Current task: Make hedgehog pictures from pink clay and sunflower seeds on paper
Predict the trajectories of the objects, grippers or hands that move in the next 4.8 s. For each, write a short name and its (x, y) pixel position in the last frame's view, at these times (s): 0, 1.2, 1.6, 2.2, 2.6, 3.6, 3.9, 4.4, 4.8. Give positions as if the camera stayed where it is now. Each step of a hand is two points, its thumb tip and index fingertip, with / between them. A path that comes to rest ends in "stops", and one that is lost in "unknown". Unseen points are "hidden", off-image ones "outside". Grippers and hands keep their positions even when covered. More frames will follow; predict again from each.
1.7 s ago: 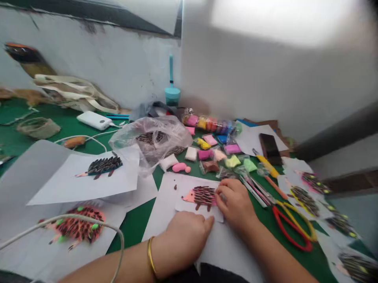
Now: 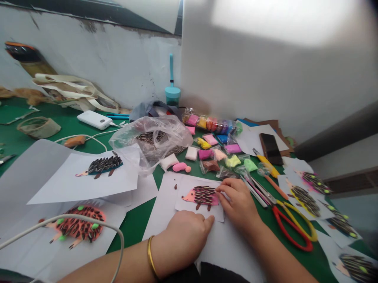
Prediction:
left hand: (201, 229)/(209, 224) (202, 228)/(209, 225) (203, 228)/(209, 225) (204, 228)/(215, 222) (211, 216)/(220, 214) (200, 205)/(210, 201) (199, 201)/(208, 197) stops
right hand: (219, 192)/(217, 190) (217, 195)/(209, 187) (217, 195)/(208, 189) (224, 191)/(215, 184) (228, 190)/(221, 187) (222, 188)/(217, 187) (242, 181)/(238, 178) (271, 194)/(267, 194) (265, 198)/(260, 197)

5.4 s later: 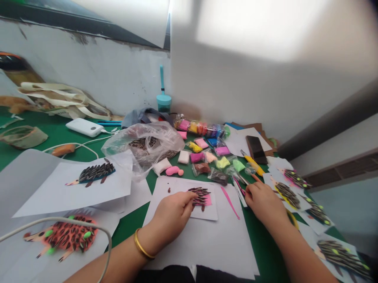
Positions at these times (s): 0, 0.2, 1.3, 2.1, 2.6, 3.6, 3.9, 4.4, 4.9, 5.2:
thin pinkish-grey sculpting tool: (242, 188) (242, 187) (223, 189) (216, 189) hidden hidden hidden hidden hidden hidden
sunflower seed: hidden hidden hidden hidden (202, 203) (207, 194) (206, 189) stops
left hand: (192, 201)/(198, 198) (191, 201)/(198, 198) (191, 200)/(198, 196) (191, 203)/(200, 198) (198, 208)/(202, 203) (198, 206)/(205, 204) (196, 221)/(200, 222) (194, 226)/(198, 224) stops
right hand: (248, 192)/(248, 194) (246, 190)/(246, 192) (226, 191)/(220, 190) (221, 188)/(216, 189) (219, 197)/(212, 199) (211, 192)/(209, 197) (209, 188)/(206, 190) stops

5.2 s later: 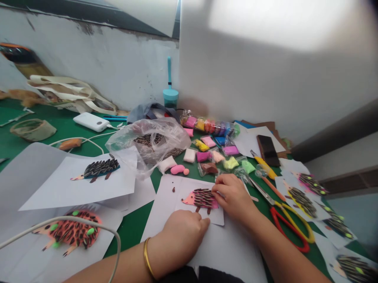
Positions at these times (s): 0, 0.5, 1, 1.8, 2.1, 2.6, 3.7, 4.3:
thin pinkish-grey sculpting tool: hidden hidden hidden hidden (250, 214) (246, 203) (229, 187) (222, 186)
left hand: (198, 228)/(204, 227) (199, 227)/(203, 226) (198, 227)/(203, 227) (199, 229)/(203, 228) (200, 229)/(207, 226) (200, 230)/(206, 229) (206, 217)/(211, 210) (201, 234)/(206, 232)
right hand: (214, 191)/(212, 193) (213, 191)/(212, 194) (214, 192)/(212, 194) (218, 193)/(210, 191) (233, 182)/(228, 180) (244, 193)/(245, 194) (229, 185)/(222, 184) (221, 186)/(216, 186)

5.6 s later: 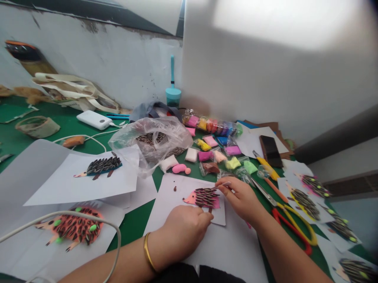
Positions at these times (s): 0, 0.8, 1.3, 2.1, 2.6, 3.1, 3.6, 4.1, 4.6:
right hand: (221, 185)/(216, 187) (219, 186)/(215, 187) (220, 184)/(216, 188) (215, 187)/(212, 191) (213, 186)/(210, 190) (215, 186)/(212, 190) (213, 186)/(210, 190) (220, 185)/(216, 186) (217, 185)/(214, 188)

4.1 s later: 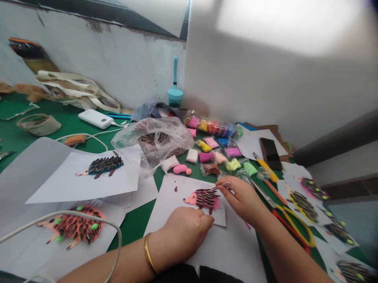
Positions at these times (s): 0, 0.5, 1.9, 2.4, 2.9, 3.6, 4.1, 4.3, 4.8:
thin pinkish-grey sculpting tool: (221, 186) (219, 186) (216, 186) (232, 181) (244, 195) (226, 189) (223, 187) stops
left hand: (205, 227)/(210, 223) (205, 226)/(211, 222) (204, 225)/(210, 222) (209, 228)/(213, 224) (199, 189)/(202, 199) stops
right hand: (221, 186)/(216, 187) (218, 186)/(215, 189) (212, 186)/(210, 189) (231, 181)/(226, 180) (247, 199)/(239, 192) (226, 189)/(222, 189) (222, 188)/(218, 188) (221, 187)/(216, 187) (223, 184)/(219, 185)

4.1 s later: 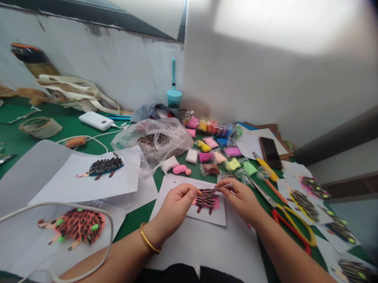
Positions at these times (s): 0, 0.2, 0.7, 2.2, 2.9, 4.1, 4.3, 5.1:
thin pinkish-grey sculpting tool: (222, 187) (221, 186) (221, 184) (221, 185) (220, 185) (228, 187) (227, 188) (237, 182)
right hand: (221, 188)/(217, 187) (220, 187)/(216, 187) (222, 183)/(219, 184) (221, 183)/(220, 185) (219, 183)/(217, 185) (228, 186)/(226, 186) (227, 186)/(224, 187) (237, 182)/(234, 181)

